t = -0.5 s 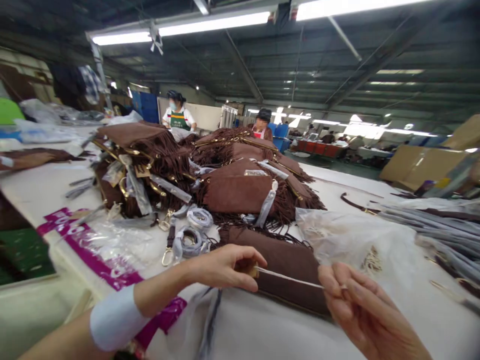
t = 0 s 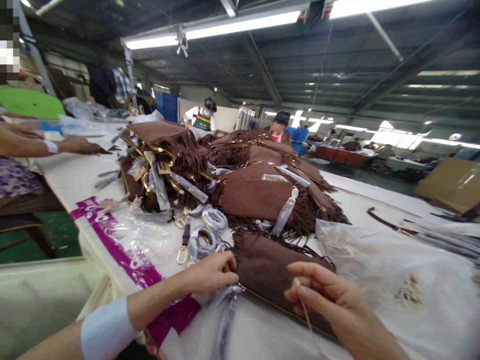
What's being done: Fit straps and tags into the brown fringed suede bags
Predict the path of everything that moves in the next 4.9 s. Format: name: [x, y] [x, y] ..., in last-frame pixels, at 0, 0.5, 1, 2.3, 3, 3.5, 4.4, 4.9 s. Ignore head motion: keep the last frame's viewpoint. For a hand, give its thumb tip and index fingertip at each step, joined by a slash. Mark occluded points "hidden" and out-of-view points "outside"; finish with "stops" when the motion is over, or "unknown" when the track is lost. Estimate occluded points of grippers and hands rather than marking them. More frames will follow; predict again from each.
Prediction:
brown fringed suede bag: [281, 275] [294, 284] [305, 289] [302, 291] [302, 289] [297, 287] [295, 282] [298, 281]
kraft paper hang tag with string: [309, 325] [270, 327] hidden [273, 337] hidden hidden [262, 313] [265, 315]
left hand: [232, 278]/[236, 275] [231, 295]/[234, 296] [233, 297]/[232, 295] [223, 276]/[236, 282] [227, 275]/[234, 280] [225, 273]/[232, 278] [223, 257]/[226, 259] [226, 266]/[224, 272]
right hand: [296, 289]/[288, 276] [244, 280]/[248, 290] [251, 307]/[254, 318] [251, 279]/[244, 281] [249, 277]/[241, 272] [242, 276]/[232, 262] [232, 262]/[231, 250] [233, 264]/[232, 253]

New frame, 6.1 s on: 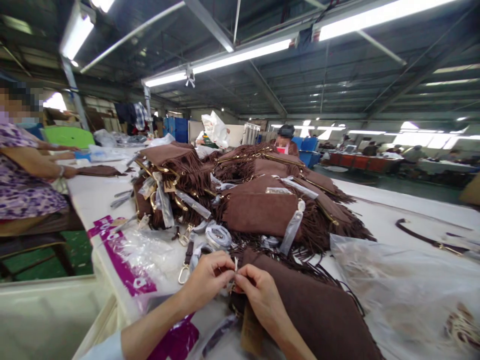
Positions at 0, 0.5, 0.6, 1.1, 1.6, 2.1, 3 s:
kraft paper hang tag with string: [252, 331] [255, 335] [255, 336] [253, 291] [252, 286] [242, 282] [229, 270]
left hand: [231, 273]/[234, 280] [225, 277]/[229, 281] [225, 282]/[228, 281] [219, 265]/[218, 261] [227, 278]/[220, 267] [238, 285]/[237, 261] [220, 261]/[229, 258]
right hand: [236, 275]/[236, 288] [237, 275]/[240, 288] [236, 276]/[238, 287] [257, 281]/[252, 262] [256, 284]/[255, 259] [257, 273]/[259, 257] [239, 296]/[236, 263]

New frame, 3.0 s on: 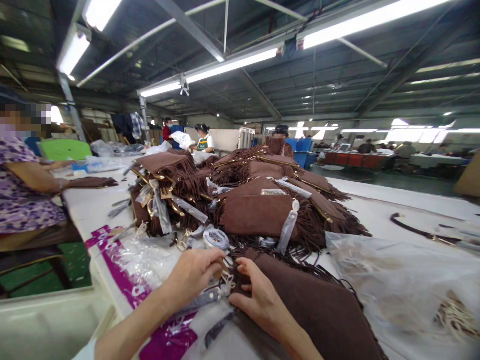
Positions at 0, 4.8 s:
brown fringed suede bag: [304, 305] [105, 210]
left hand: [216, 263]/[225, 260] [182, 291]/[196, 283]
right hand: [236, 297]/[233, 265] [283, 291]/[274, 288]

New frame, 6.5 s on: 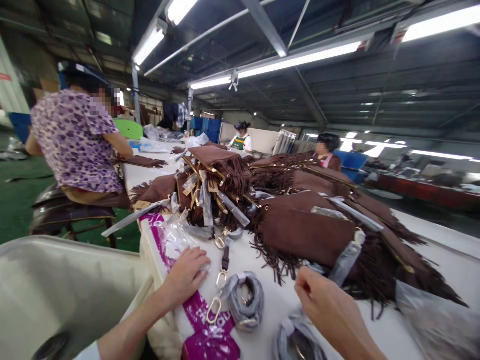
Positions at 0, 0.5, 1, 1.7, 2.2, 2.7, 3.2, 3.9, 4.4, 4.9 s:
coiled plastic-wrapped strap with gold clasps: [298, 342] [298, 342] [298, 342] outside [333, 328] [347, 340] outside outside outside outside
left hand: [205, 273]/[211, 265] [322, 341]/outside outside [311, 329]/[304, 324] [321, 329]/[324, 334] [350, 353]/[345, 358] [340, 327]/[347, 341] [363, 354]/outside [374, 330]/[371, 344] [437, 330]/[440, 353]

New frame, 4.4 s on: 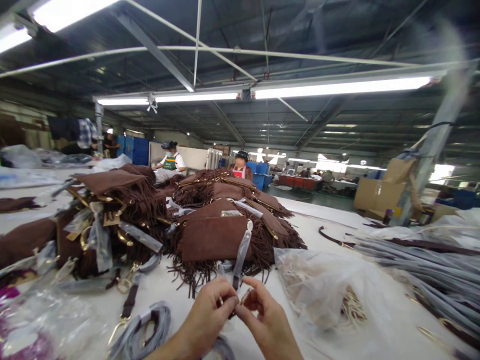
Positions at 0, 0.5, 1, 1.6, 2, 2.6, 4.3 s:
brown fringed suede bag: [214, 237] [214, 237] [218, 237] [234, 250] [233, 275] [236, 283] [240, 334]
coiled plastic-wrapped strap with gold clasps: [223, 346] [246, 324] [263, 302] [272, 307] [277, 317] [285, 328] [285, 328]
left hand: [237, 300]/[235, 313] [255, 279]/[256, 294] [218, 225]/[221, 218] [236, 233]/[235, 240] [260, 266]/[266, 252] [166, 240]/[170, 246] outside
right hand: [237, 304]/[240, 285] [254, 290]/[246, 289] [268, 282]/[264, 291] [286, 273]/[284, 285] [287, 280]/[278, 282] [296, 286]/[297, 299] [279, 323]/[279, 333]

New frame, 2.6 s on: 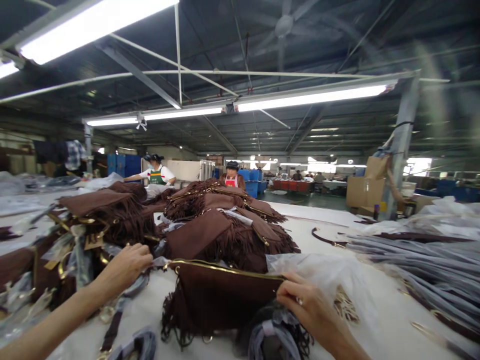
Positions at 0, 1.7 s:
brown fringed suede bag: [223, 297] [226, 350]
left hand: [151, 257]/[156, 263] outside
right hand: [282, 293]/[285, 307] [266, 335]/[266, 345]

